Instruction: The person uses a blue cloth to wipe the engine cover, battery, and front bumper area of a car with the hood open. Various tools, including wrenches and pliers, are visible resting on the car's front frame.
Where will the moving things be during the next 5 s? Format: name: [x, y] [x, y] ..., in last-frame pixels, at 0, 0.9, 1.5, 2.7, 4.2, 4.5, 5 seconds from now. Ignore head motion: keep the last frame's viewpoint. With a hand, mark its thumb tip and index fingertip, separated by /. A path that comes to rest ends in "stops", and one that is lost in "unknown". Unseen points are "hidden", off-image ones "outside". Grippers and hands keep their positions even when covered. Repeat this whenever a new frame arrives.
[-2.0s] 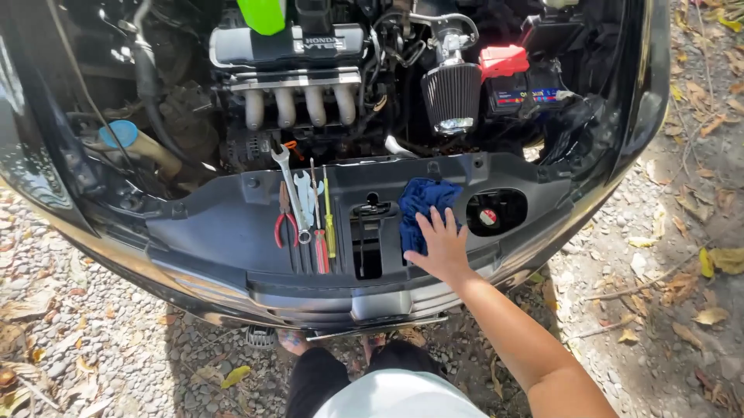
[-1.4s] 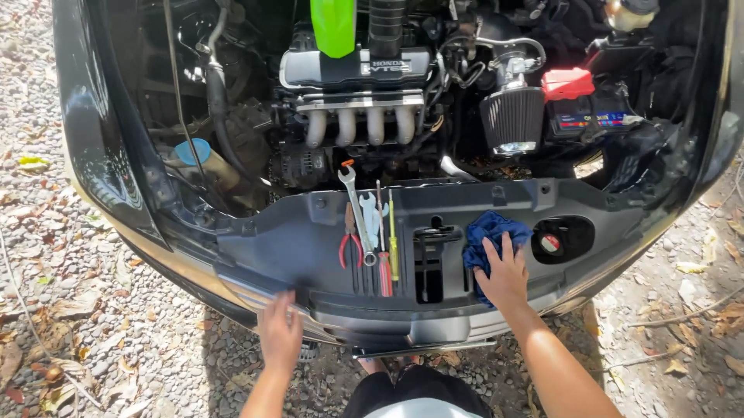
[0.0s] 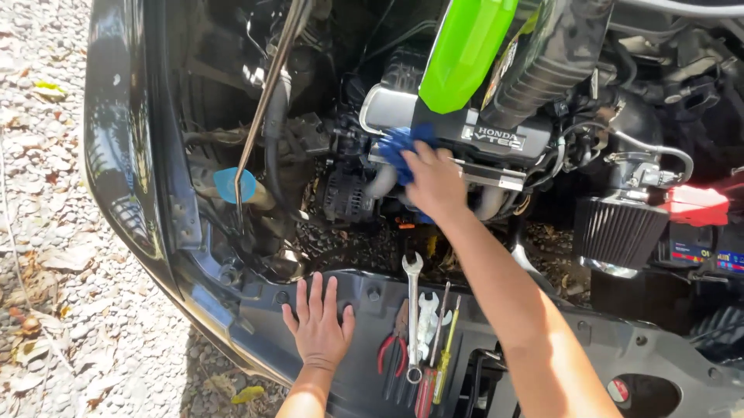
blue cloth: [407, 156] [389, 118] [450, 138] [518, 214] [461, 203] [486, 241] [518, 255]
right hand: [414, 183]/[407, 153] [390, 140]/[381, 112] [444, 174]/[438, 138] [499, 218]/[514, 184] [468, 211]/[459, 191] [485, 237]/[475, 227] [518, 253]/[508, 230]

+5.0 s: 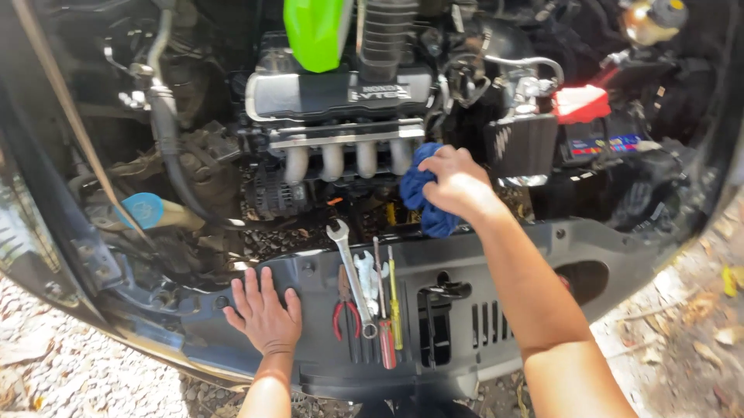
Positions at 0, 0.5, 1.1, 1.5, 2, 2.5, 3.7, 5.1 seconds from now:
blue cloth: [430, 189] [509, 230] [509, 232] [511, 238] [576, 229] [567, 155] [613, 115] [529, 246]
left hand: [288, 287]/[264, 267] [284, 283]/[260, 264] [410, 253]/[411, 232] [434, 217]/[420, 207] [424, 223]/[414, 221] stops
right hand: [430, 187]/[418, 170] [525, 234]/[519, 211] [521, 238]/[517, 216] [527, 247]/[519, 228] [592, 221]/[585, 205] [575, 159]/[564, 141] [626, 102]/[623, 91] [548, 255]/[536, 232]

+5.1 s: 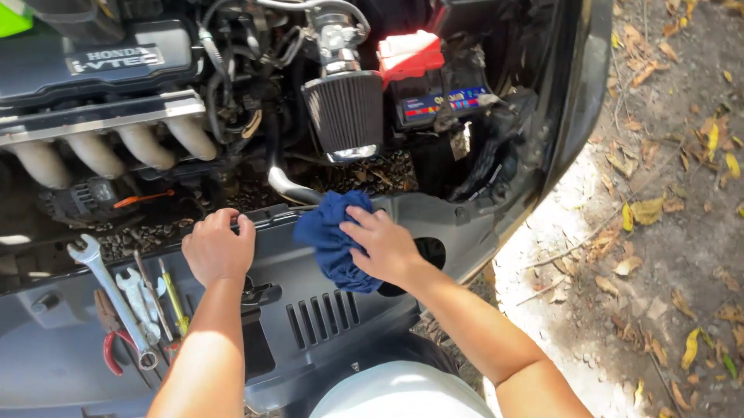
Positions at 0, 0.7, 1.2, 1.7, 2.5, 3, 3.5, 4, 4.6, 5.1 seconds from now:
blue cloth: [337, 238] [441, 267] [390, 234] [418, 216] [444, 264] [447, 259] [452, 267] [576, 128] [593, 26] [595, 6]
left hand: [241, 220]/[235, 220] [236, 215]/[231, 218] [236, 216]/[231, 219] [235, 216]/[230, 218] [356, 312]/[328, 271] [353, 325]/[321, 277] [350, 276]/[313, 267] [328, 211]/[289, 231] stops
right hand: [358, 246]/[345, 221] [453, 276]/[455, 261] [398, 253]/[389, 233] [415, 237]/[411, 212] [457, 269]/[453, 250] [455, 265]/[458, 244] [463, 277]/[462, 260] [564, 155]/[574, 132] [576, 47]/[599, 14] [604, 1]/outside

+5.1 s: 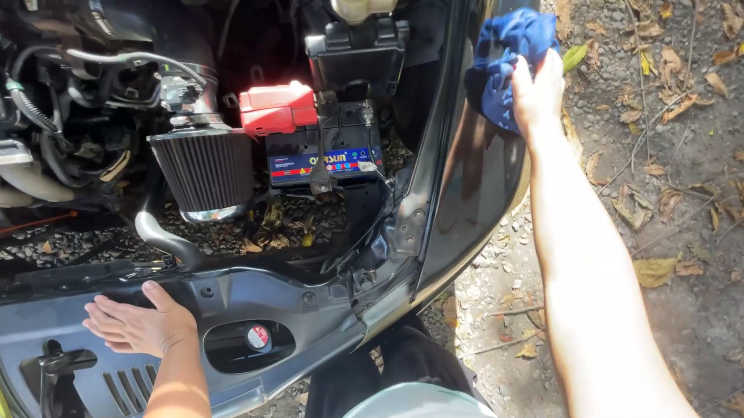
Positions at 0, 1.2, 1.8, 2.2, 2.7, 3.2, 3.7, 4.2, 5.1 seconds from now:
blue cloth: [509, 65] [448, 192] [457, 139] [412, 295] [455, 184] [449, 210] [451, 158] [430, 231] [422, 322]
right hand: [516, 62]/[532, 45] [421, 208]/[426, 195] [439, 154]/[436, 137] [417, 315]/[412, 304] [419, 211]/[439, 166] [436, 241]/[442, 224] [423, 184]/[438, 144] [419, 258]/[423, 248] [426, 293]/[425, 289]

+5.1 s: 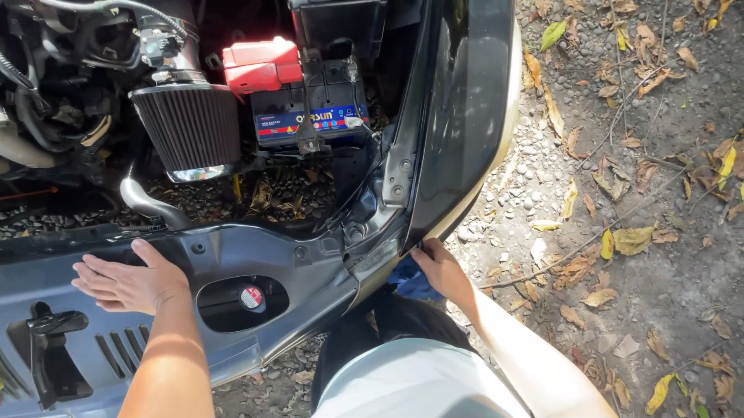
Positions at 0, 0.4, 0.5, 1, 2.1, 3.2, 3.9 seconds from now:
blue cloth: [414, 279] [388, 289] [408, 227] [475, 56] [398, 285] [463, 209] [459, 54]
right hand: [416, 250]/[415, 248] [392, 277]/[395, 282] [417, 242]/[419, 226] [458, 53]/[491, 27] [394, 268]/[415, 252] [458, 215]/[462, 202] [430, 72]/[462, 31]

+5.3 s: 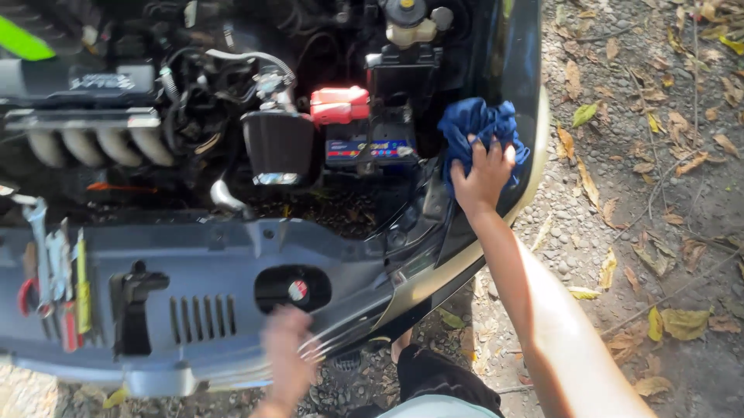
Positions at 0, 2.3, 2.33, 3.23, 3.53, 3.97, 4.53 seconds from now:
blue cloth: [479, 139] [176, 372] [174, 372] outside outside outside outside
left hand: [309, 339]/[289, 311] outside outside [6, 339]/outside outside outside/[14, 246] outside
right hand: [456, 164]/[472, 139] [163, 380]/[165, 364] [161, 385]/[161, 369] [2, 347]/outside [10, 339]/[8, 314] outside/[4, 300] [11, 340]/[27, 326]

